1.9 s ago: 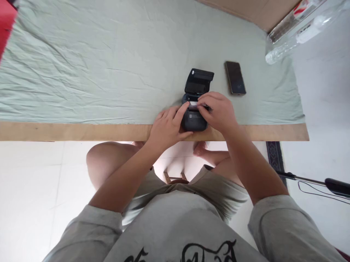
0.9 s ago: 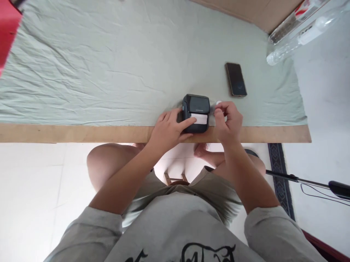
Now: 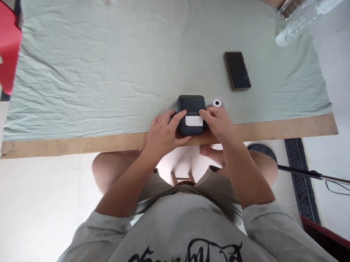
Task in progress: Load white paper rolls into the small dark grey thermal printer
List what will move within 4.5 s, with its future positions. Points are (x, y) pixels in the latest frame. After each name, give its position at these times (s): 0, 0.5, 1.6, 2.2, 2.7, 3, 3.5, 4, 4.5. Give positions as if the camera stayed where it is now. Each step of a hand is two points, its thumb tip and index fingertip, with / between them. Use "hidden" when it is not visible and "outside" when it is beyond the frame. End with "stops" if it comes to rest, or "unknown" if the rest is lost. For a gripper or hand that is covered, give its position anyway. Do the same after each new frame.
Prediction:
white paper roll with wide black core: hidden hidden (194, 118) (191, 111) (234, 87) (250, 105) (239, 105) (238, 111) (238, 111)
left hand: (186, 136)/(184, 113) (188, 137)/(177, 108) (189, 131)/(180, 106) (186, 130)/(183, 109) (189, 136)/(185, 110) (187, 136)/(186, 114) (188, 137)/(186, 115) (189, 137)/(177, 108) (190, 136)/(177, 108)
right hand: (198, 111)/(211, 121) (203, 115)/(208, 124) (206, 111)/(213, 114) (195, 108)/(187, 106) (234, 94)/(232, 84) (238, 104)/(244, 104) (231, 108)/(239, 99) (208, 108)/(212, 92) (209, 104)/(219, 91)

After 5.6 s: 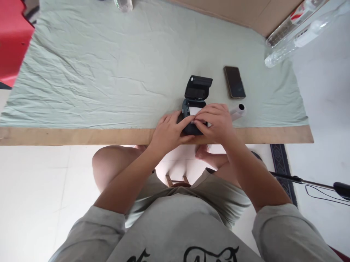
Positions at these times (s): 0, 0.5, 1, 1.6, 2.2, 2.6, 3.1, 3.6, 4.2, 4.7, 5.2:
left hand: (191, 135)/(193, 116) (192, 135)/(192, 121) (192, 135)/(192, 114) (191, 135)/(190, 113) (193, 136)/(183, 108) stops
right hand: (197, 118)/(196, 124) (218, 86)/(216, 81) (201, 106)/(199, 100) (200, 108)/(197, 100) (210, 103)/(199, 100) (212, 103)/(205, 98) (211, 104)/(205, 100) (211, 105)/(205, 100) (205, 115)/(209, 104) (202, 103)/(200, 103) (201, 113)/(194, 106)

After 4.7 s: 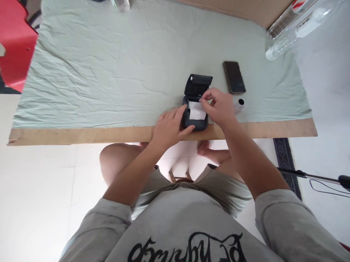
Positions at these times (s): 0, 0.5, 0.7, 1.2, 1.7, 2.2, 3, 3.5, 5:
white paper roll with wide black core: (239, 106) (239, 106) (239, 106) (239, 106) (239, 106) (239, 106) (237, 106) (236, 105) (193, 110)
white paper roll with narrow core: (197, 108) (196, 107) (224, 92) (229, 110) (215, 101) stops
left hand: (192, 125)/(185, 106) (191, 125)/(185, 106) (192, 125)/(185, 106) (191, 125)/(185, 106) (192, 125)/(185, 106) (192, 124)/(185, 106) (192, 124)/(185, 105) (191, 124)/(185, 106) (193, 126)/(193, 115)
right hand: (201, 98)/(199, 99) (200, 108)/(193, 102) (213, 104)/(212, 91) (216, 108)/(223, 109) (222, 112)/(227, 99) (232, 105)/(237, 98) (232, 107)/(240, 97) (232, 107)/(237, 99) (202, 112)/(199, 113)

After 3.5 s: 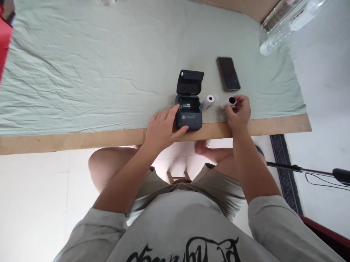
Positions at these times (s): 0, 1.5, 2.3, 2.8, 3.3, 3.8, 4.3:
white paper roll with wide black core: (230, 104) (186, 111) hidden hidden hidden hidden hidden
left hand: (185, 126)/(178, 106) (186, 127)/(186, 116) (187, 127)/(183, 110) (186, 127)/(180, 107) (185, 126)/(178, 106) (186, 132)/(176, 106) (186, 131)/(175, 106)
right hand: (227, 106)/(232, 98) (195, 113)/(192, 113) (206, 104)/(206, 116) (194, 106)/(204, 119) (194, 106)/(203, 119) (198, 108)/(204, 120) (197, 111)/(204, 121)

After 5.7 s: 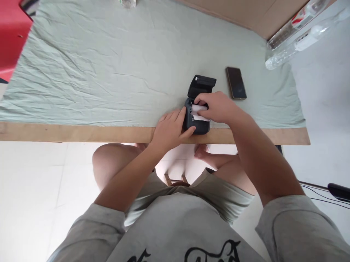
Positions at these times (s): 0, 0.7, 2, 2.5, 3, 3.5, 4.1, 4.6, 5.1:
white paper roll with wide black core: (199, 109) (243, 113) (239, 111) stops
white paper roll with narrow core: (219, 106) (219, 106) (218, 106) (216, 107) (214, 107) (214, 107) (214, 107) (220, 107) (202, 104)
right hand: (201, 112)/(194, 105) (232, 113)/(236, 111) (213, 110)/(215, 99) (212, 113)/(214, 100) (212, 113)/(212, 100) (210, 113)/(212, 98) (212, 112)/(216, 99) (217, 110)/(218, 96) (198, 109)/(199, 102)

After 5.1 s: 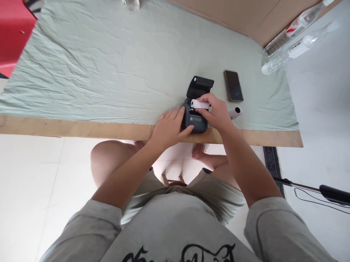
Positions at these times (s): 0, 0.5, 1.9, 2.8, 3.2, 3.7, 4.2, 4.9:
white paper roll with narrow core: (201, 105) (197, 111) hidden hidden hidden hidden (200, 110) (197, 108)
left hand: (191, 126)/(184, 108) (192, 126)/(185, 107) (193, 127)/(192, 110) (193, 133)/(184, 108) stops
right hand: (197, 110)/(198, 103) (200, 113)/(199, 116) (203, 108)/(200, 100) (211, 106)/(205, 100) (211, 107)/(204, 100) (210, 108)/(206, 100) (210, 93)/(211, 96) (200, 111)/(193, 105)

